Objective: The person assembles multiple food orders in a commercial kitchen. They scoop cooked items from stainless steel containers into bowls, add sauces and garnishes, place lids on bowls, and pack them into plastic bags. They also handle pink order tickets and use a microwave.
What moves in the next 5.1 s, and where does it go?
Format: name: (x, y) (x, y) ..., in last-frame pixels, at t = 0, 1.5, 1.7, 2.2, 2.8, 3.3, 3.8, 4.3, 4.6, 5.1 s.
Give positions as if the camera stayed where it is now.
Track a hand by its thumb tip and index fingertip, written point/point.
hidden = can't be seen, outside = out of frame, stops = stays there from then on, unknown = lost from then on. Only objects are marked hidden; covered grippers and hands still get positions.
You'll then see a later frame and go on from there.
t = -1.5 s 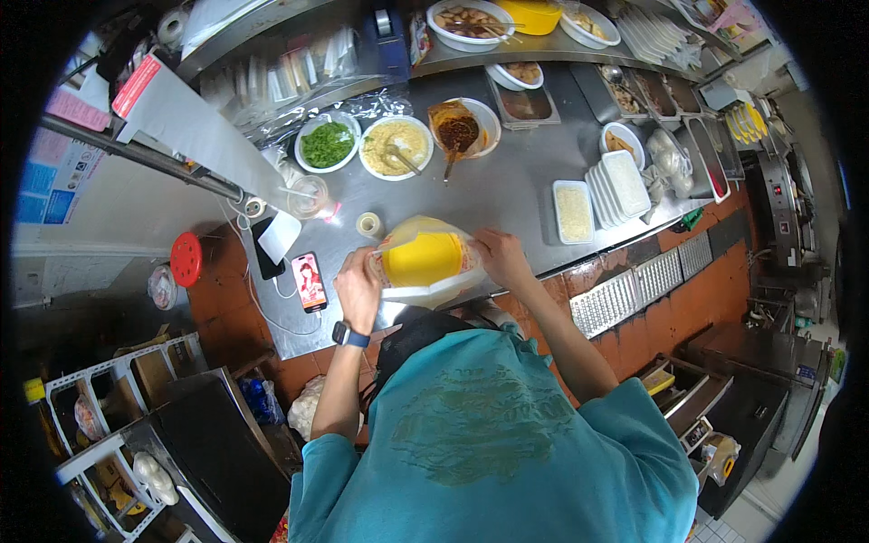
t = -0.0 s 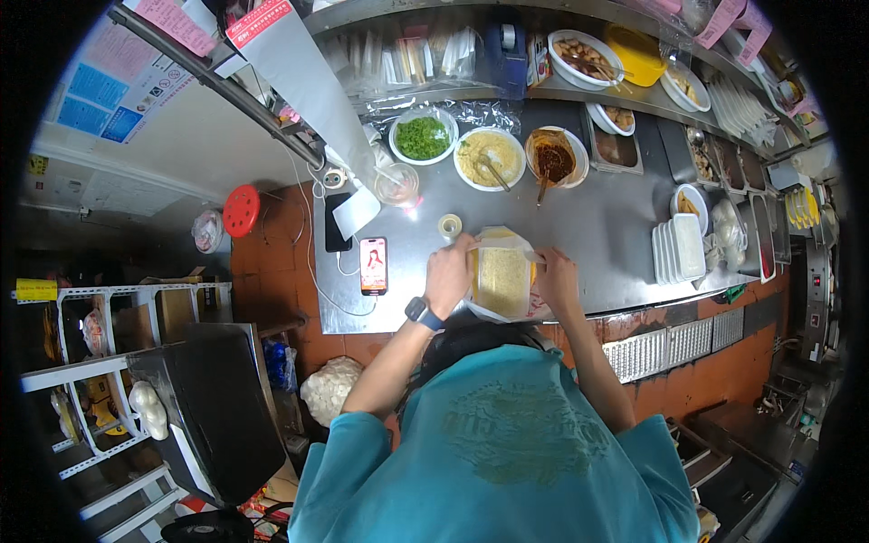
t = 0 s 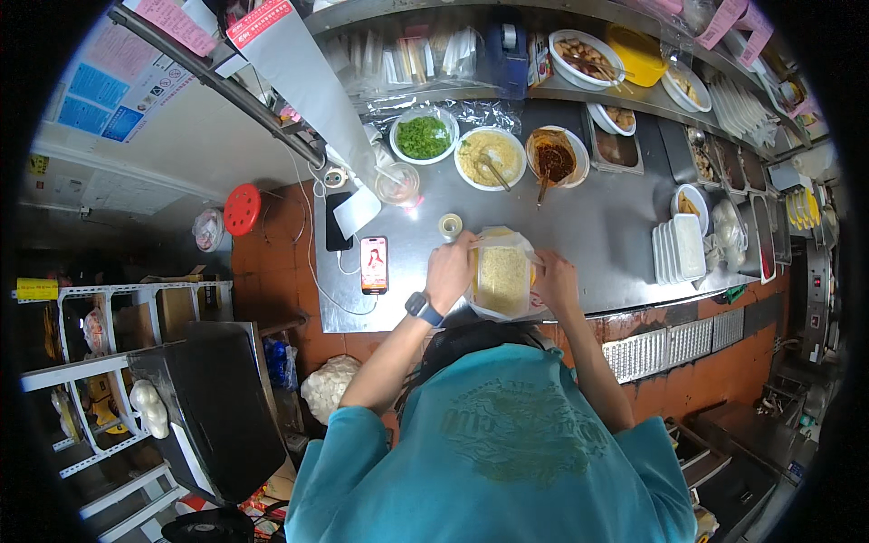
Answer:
left hand: (471, 243)/(473, 238) (483, 328)/(496, 317) (478, 334)/(490, 324) (474, 260)/(466, 268) (473, 263)/(486, 258) (435, 260)/(439, 265) (485, 266)/(488, 261) (479, 249)/(482, 241) (488, 235)/(488, 224) (491, 242)/(495, 229)
right hand: (536, 263)/(535, 247) (499, 260)/(500, 236) (500, 264)/(511, 235) (536, 277)/(529, 273) (521, 284)/(516, 255) (534, 283)/(526, 270) (487, 262)/(470, 242) (510, 260)/(508, 256) unknown

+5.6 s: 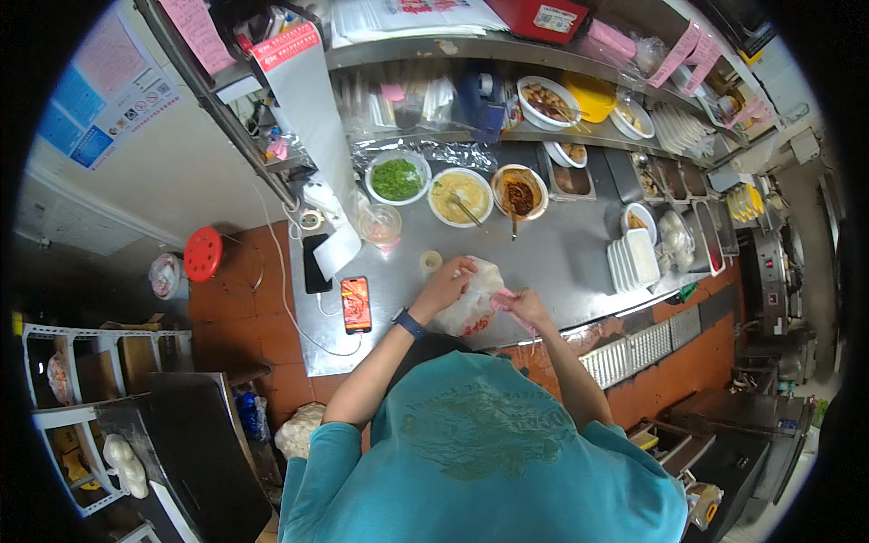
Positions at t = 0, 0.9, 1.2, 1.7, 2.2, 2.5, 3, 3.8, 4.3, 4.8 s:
translucent plastic bag with red print: (471, 299) (457, 299) (457, 299) (467, 297) (473, 298) (472, 294) (440, 319) (93, 455) hidden hidden
pink order ticket: (513, 307) (511, 319) (511, 319) (511, 319) (511, 319) (511, 319) (247, 446) (100, 481) hidden hidden
small red sticker: hidden (278, 48) (468, 194) (492, 297) hidden hidden hidden hidden hidden hidden
left hand: (470, 277)/(474, 273) (276, 57)/(281, 66) (329, 187)/(332, 186) (478, 274)/(470, 264) (465, 282)/(469, 273) (463, 291)/(465, 283) (323, 412)/(327, 411) (344, 461)/(343, 459) (334, 350)/(330, 340) (325, 390)/(329, 385)
right hand: (498, 295)/(502, 300) (297, 63)/(286, 53) (463, 202)/(463, 184) (486, 298)/(492, 293) (477, 277)/(472, 269) (481, 293)/(476, 280) (465, 293)/(458, 286) (71, 444)/(70, 442) (81, 453)/(80, 452) (98, 481)/(100, 483)

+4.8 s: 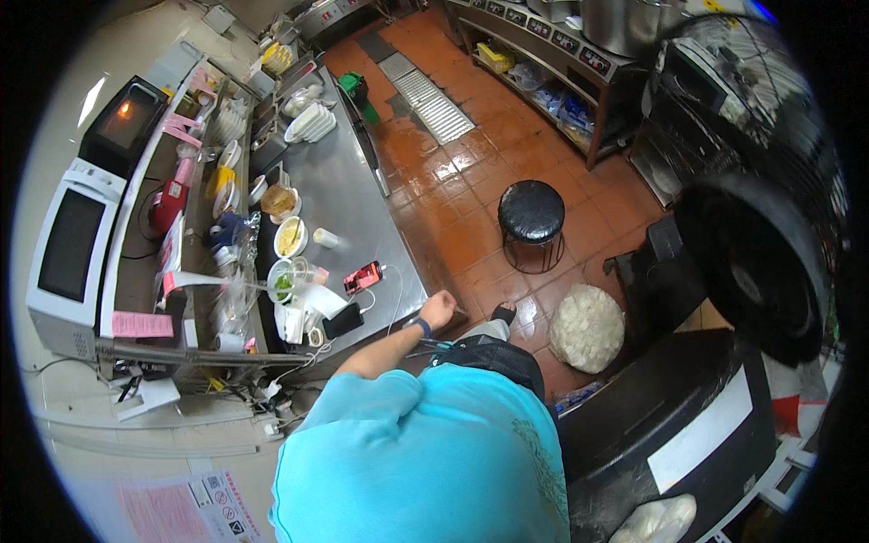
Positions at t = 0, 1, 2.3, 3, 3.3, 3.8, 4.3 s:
pink order ticket: (155, 216) (155, 216) (178, 183) (327, 140) (334, 151) (324, 173) (326, 184)
left hand: (452, 302)/(449, 301) (340, 241)/(343, 248) (188, 183)/(180, 184) (330, 135)/(331, 142) (320, 163)/(321, 164) (309, 189)/(309, 182) (311, 191)/(310, 192)
right hand: outside (542, 209)/(545, 212) (328, 140)/(329, 144) (311, 155)/(313, 160) (304, 146)/(304, 149) (339, 162)/(339, 164) (341, 169)/(342, 172)

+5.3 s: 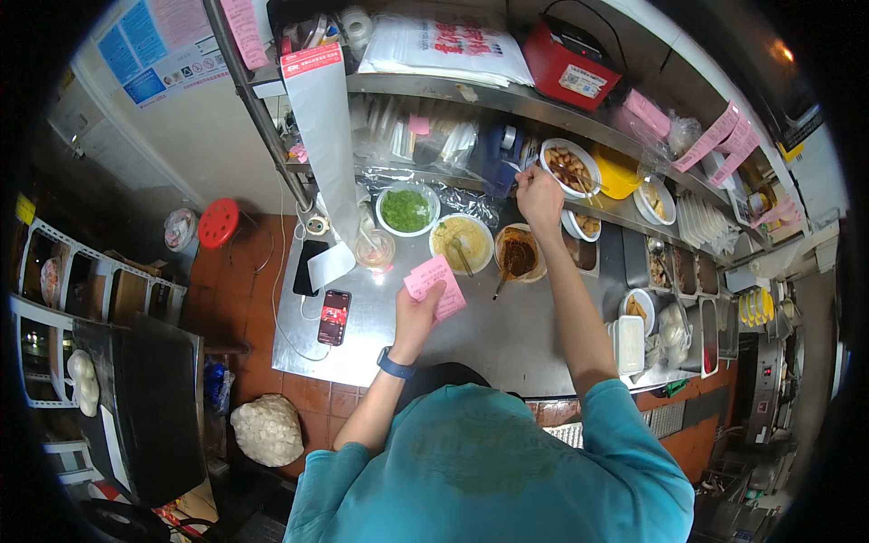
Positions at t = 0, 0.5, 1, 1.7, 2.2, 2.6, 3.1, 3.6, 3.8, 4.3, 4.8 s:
pink order ticket: (434, 286) (464, 299) (653, 175) (689, 103) (681, 102) stops
pink order ticket: hidden hidden (468, 324) (446, 320) (447, 303) (442, 291) (465, 291) (494, 314) (514, 307) (582, 271) (691, 126)
left hand: (440, 286)/(442, 281) (469, 303)/(476, 286) (478, 318)/(477, 298) (451, 309)/(455, 306) (442, 296)/(453, 289) (435, 287)/(450, 273) (455, 285)/(469, 274) (481, 330)/(490, 308) (482, 347)/(495, 342) (496, 332)/(495, 351) (492, 348)/(497, 360)
right hand: (522, 172)/(522, 177) (475, 285)/(485, 266) (693, 113)/(669, 127) (664, 121)/(661, 126) (549, 162)/(542, 167) (514, 160)/(508, 167) (470, 272)/(471, 256) (507, 271)/(494, 274) (528, 264)/(516, 267) (592, 223)/(582, 224) (688, 76)/(667, 84)

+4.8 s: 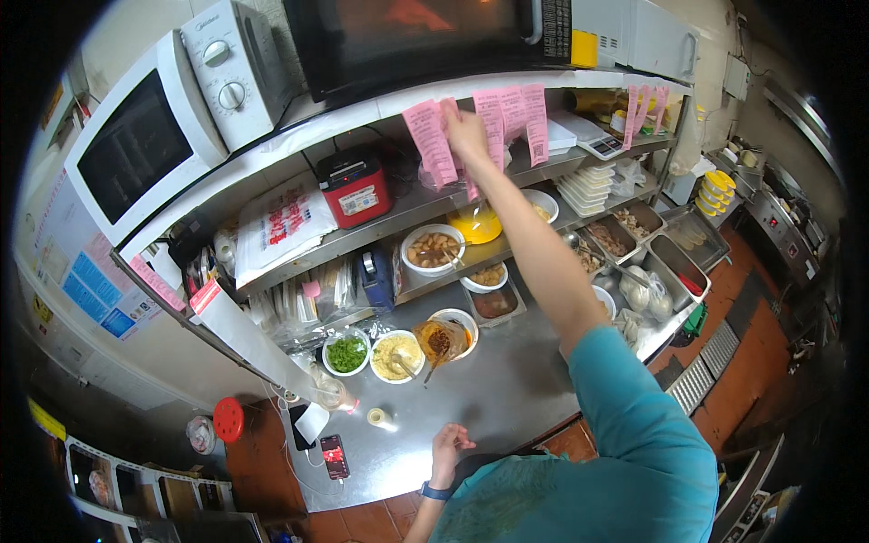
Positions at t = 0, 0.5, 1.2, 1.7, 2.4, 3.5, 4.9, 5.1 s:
white bowl of tofu pieces: (604, 303) (604, 303) (604, 303) (604, 303) (603, 309) (639, 323) (588, 340) (585, 336)
metal tongs with red handles: (691, 284) (691, 284) (691, 284) (691, 284) (691, 284) (664, 280) (646, 276) (637, 271)
left hand: (453, 425)/(465, 431) (507, 302)/(512, 318) (466, 173)/(454, 186) (496, 250)/(503, 267) (607, 359)/(608, 362) (608, 340)/(610, 331) (555, 355)/(559, 346) (554, 353)/(557, 343)
right hand: (444, 104)/(441, 124) (574, 412)/(574, 425) (615, 461)/(612, 472) (659, 356)/(656, 361) (611, 316)/(616, 328) (669, 292)/(673, 283) (657, 289)/(652, 297) (651, 287)/(649, 284)

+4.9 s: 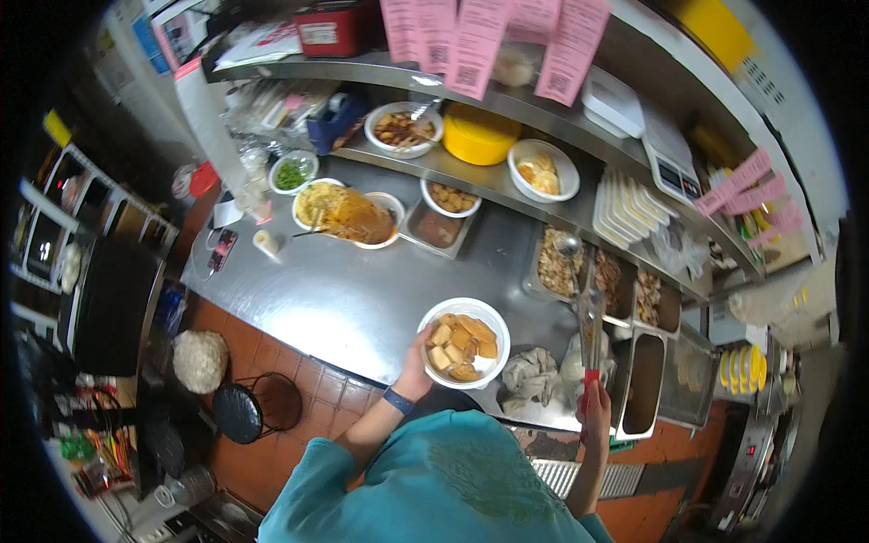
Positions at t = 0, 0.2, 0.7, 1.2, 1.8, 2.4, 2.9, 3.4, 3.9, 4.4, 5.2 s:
white bowl of tofu pieces: (463, 343) (464, 337) (477, 319) (478, 307) (504, 284) (518, 289) (518, 289) (499, 276) (494, 281) (497, 282) (513, 287)
metal tongs with red handles: (591, 356) (588, 340) (581, 302) (561, 287) (577, 312) (569, 323) (571, 328) (577, 298) (568, 291) (582, 313) (559, 324)
left hand: (428, 324)/(447, 321) (428, 321)/(447, 317) (438, 303)/(455, 299) (441, 292)/(458, 289) (472, 262)/(484, 262) (489, 263)/(502, 267) (489, 264)/(502, 267) (470, 258)/(486, 259) (464, 263)/(477, 262) (469, 261)/(481, 261) (486, 264)/(499, 267)
right hand: (592, 379)/(581, 380) (589, 370)/(593, 366) (578, 313)/(594, 319) (552, 300)/(567, 309) (575, 322)/(569, 341) (578, 359)/(591, 361) (578, 368)/(596, 367) (583, 310)/(597, 321) (566, 297)/(571, 315) (590, 321)/(580, 340) (566, 359)/(579, 354)

